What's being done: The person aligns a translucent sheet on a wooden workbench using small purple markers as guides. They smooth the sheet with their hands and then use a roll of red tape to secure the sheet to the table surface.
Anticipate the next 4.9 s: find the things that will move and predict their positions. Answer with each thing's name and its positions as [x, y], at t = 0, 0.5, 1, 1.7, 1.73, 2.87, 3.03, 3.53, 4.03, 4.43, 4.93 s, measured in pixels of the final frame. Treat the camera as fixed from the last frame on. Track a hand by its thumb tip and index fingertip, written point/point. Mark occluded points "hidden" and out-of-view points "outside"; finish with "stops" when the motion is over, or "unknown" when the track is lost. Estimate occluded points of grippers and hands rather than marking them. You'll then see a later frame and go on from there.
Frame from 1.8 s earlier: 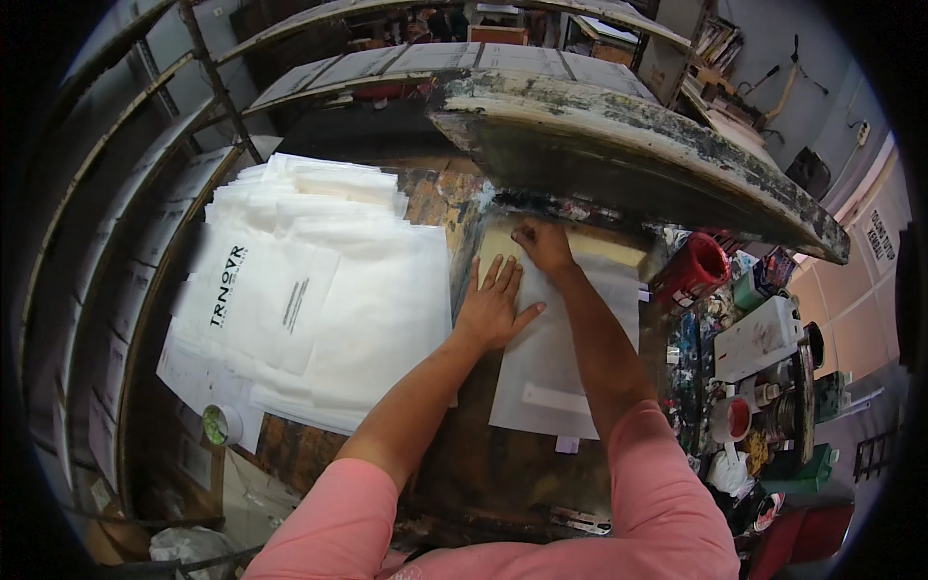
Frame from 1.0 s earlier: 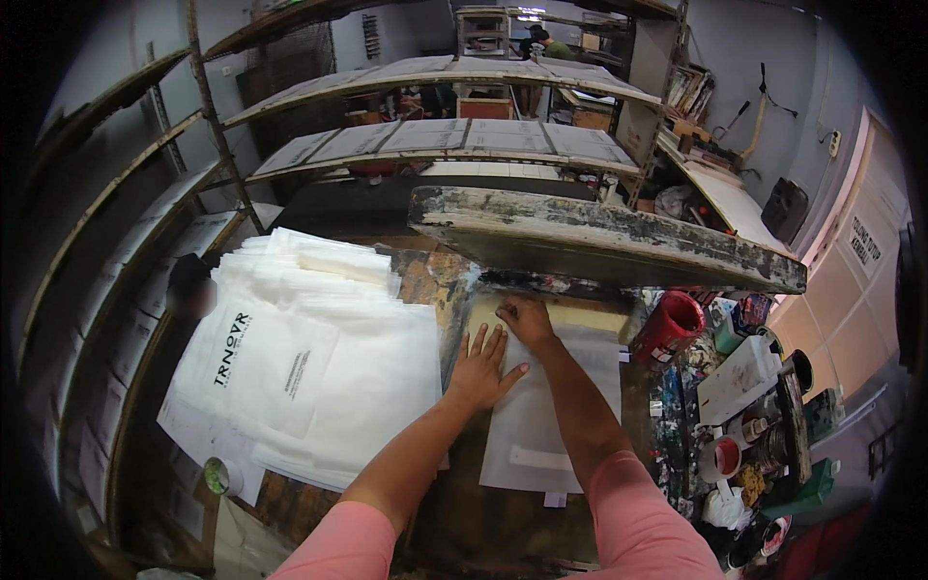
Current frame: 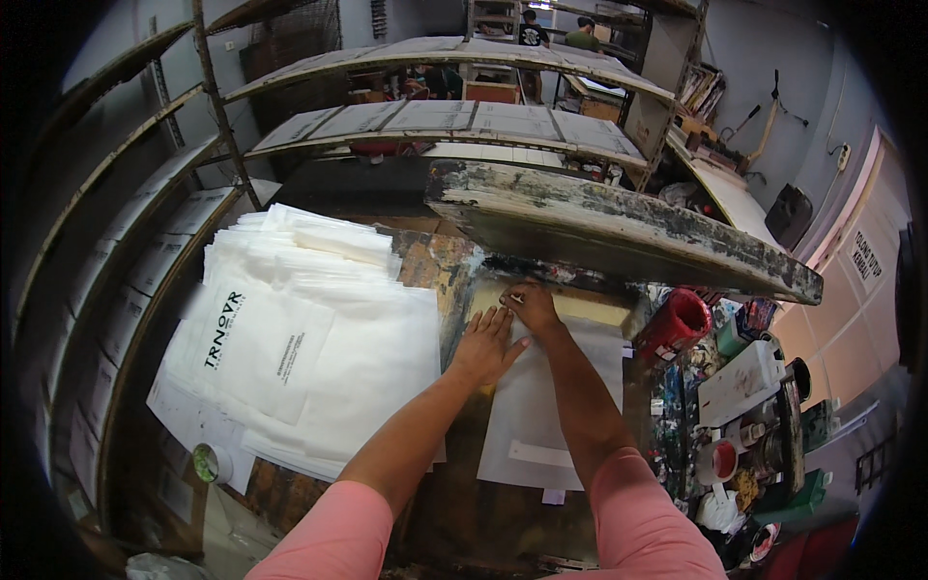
left hand: [524, 342]/[507, 311] [528, 331]/[505, 302] [527, 319]/[502, 287] [534, 319]/[518, 285] [543, 329]/[531, 295] [593, 367]/[586, 324] [602, 366]/[589, 322] [609, 362]/[598, 323] [621, 354]/[609, 328] [579, 354]/[575, 329] [569, 348]/[558, 312]
right hand: [502, 297]/[507, 294] [531, 280]/[538, 270] [598, 350]/[595, 331] [655, 473]/[658, 453] [655, 476]/[657, 456] [585, 521]/[608, 486] [579, 521]/[605, 486] [576, 523]/[606, 485] [582, 521]/[609, 487] [591, 513]/[610, 484] [601, 347]/[601, 337]

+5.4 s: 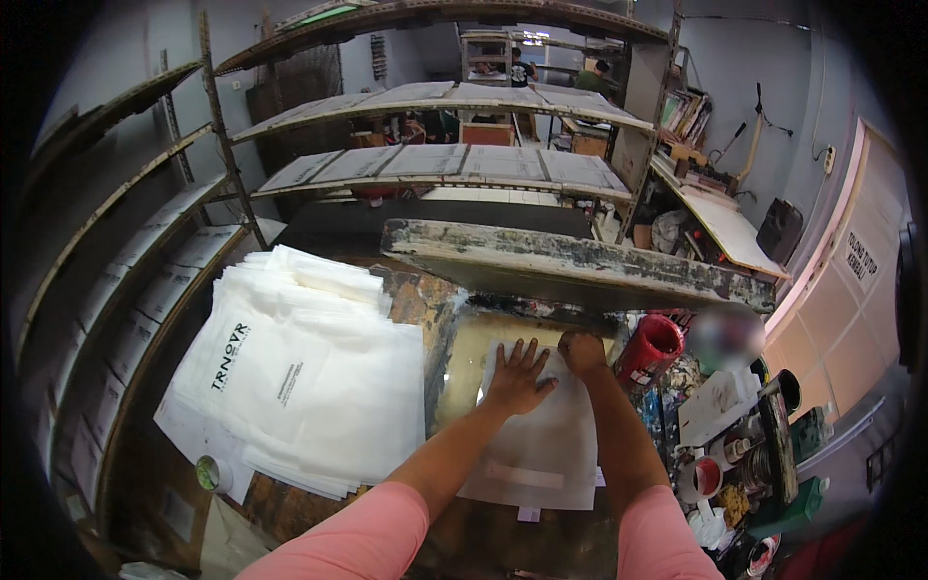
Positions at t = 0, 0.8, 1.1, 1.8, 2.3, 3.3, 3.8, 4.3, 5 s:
right hand: [559, 347]/[561, 345] [584, 337]/[585, 322] [557, 369]/[568, 355] [558, 371]/[573, 355] [559, 370]/[578, 348] [538, 372]/[573, 357] [542, 361]/[578, 352] [544, 358]/[582, 351] [551, 350]/[583, 351]

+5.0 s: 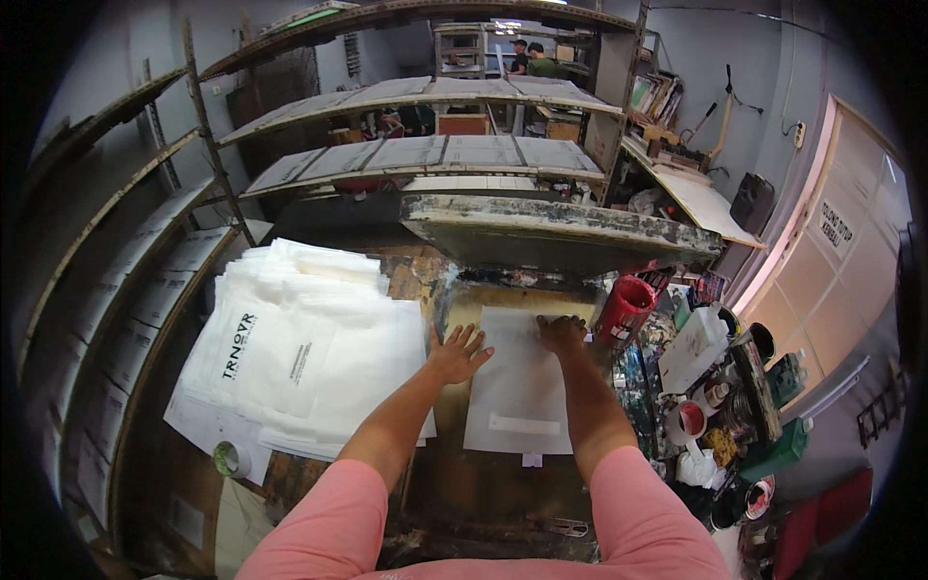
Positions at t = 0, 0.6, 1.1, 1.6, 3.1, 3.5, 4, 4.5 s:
right hand: [539, 317]/[568, 317] [550, 323]/[558, 325] [557, 325]/[563, 327] [564, 326]/[571, 329] [491, 357]/[492, 334] [492, 356]/[489, 335] [500, 317]/[497, 304] [486, 308]/[493, 305]

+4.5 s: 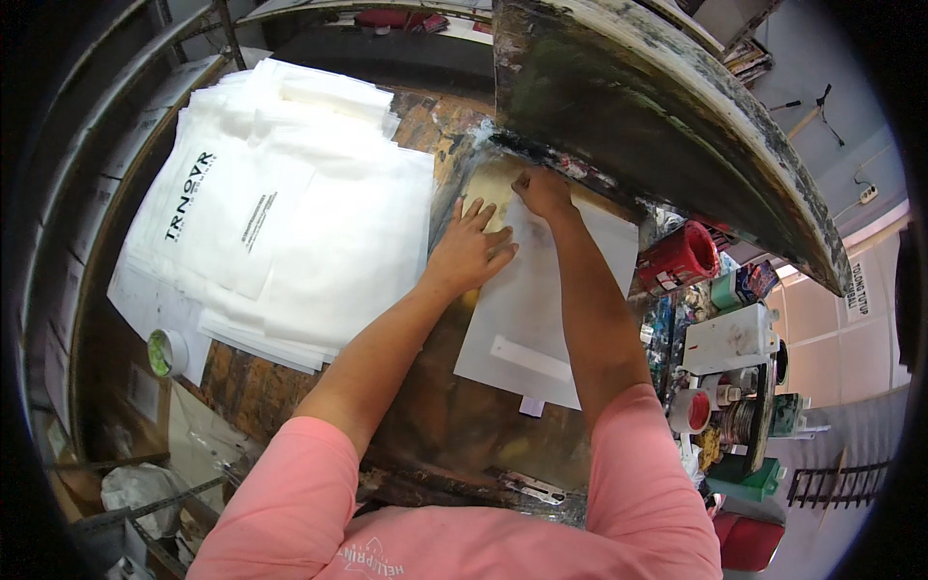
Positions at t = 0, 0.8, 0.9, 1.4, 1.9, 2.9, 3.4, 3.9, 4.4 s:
left hand: [513, 251]/[510, 233] [516, 252]/[512, 234] [515, 251]/[511, 233] [500, 190]/[502, 172] [506, 185]/[506, 179] [473, 223]/[482, 218] [470, 243]/[478, 237] [494, 196]/[507, 186] [505, 176]/[520, 168]

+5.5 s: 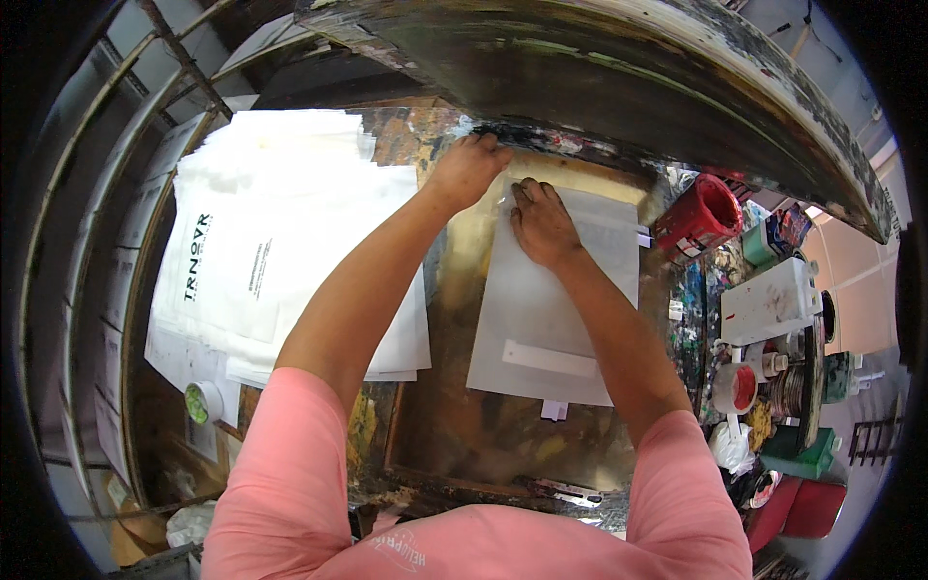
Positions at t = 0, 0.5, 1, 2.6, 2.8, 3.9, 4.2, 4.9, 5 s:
left hand: [493, 167]/[502, 160] [502, 168]/[506, 159] [502, 168]/[505, 161] [505, 173]/[509, 153] [506, 172]/[509, 154] [488, 242]/[496, 206] [496, 218]/[499, 187] [500, 203]/[498, 173] [503, 203]/[499, 171]
right hand: [513, 212]/[517, 187] [513, 223]/[524, 182] [509, 253]/[502, 207] [506, 221]/[510, 189] [505, 217]/[510, 185] [511, 206]/[505, 177] [514, 205]/[505, 179] [514, 205]/[510, 175] [513, 206]/[512, 175]

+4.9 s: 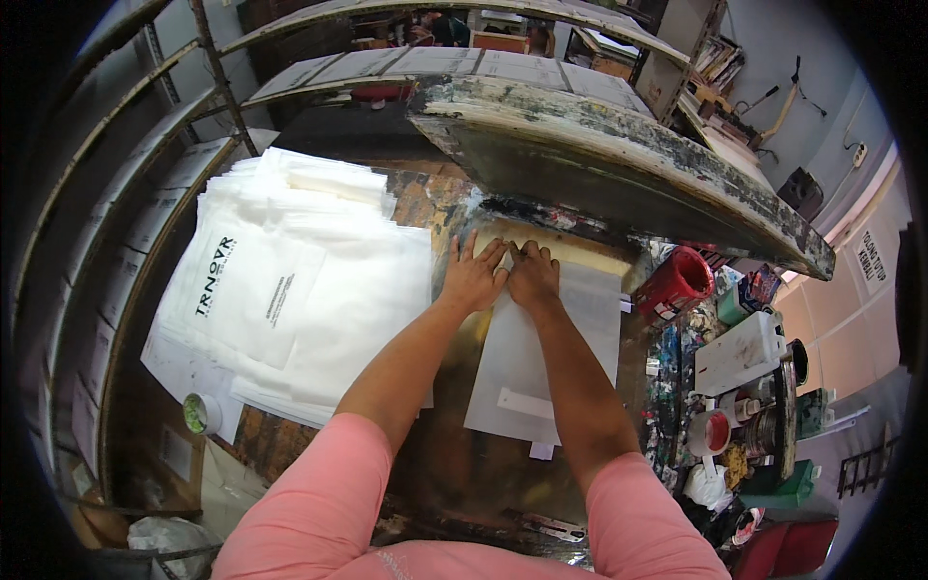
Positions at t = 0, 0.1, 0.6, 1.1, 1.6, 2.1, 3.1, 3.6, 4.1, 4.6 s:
left hand: [502, 268]/[502, 241] [505, 269]/[503, 240] [505, 264]/[488, 231] [500, 271]/[493, 242] [506, 265]/[498, 237] [501, 295]/[488, 256] [486, 312]/[479, 272] [485, 316]/[478, 276] [520, 300]/[482, 284] [521, 289]/[481, 275]
right hand: [514, 271]/[513, 244] [513, 272]/[514, 244] [509, 269]/[513, 246] [503, 273]/[510, 246] [508, 272]/[515, 247] [514, 274]/[519, 242] [515, 269]/[520, 243] [514, 270]/[518, 243] [537, 285]/[547, 249] [638, 525]/[652, 482]

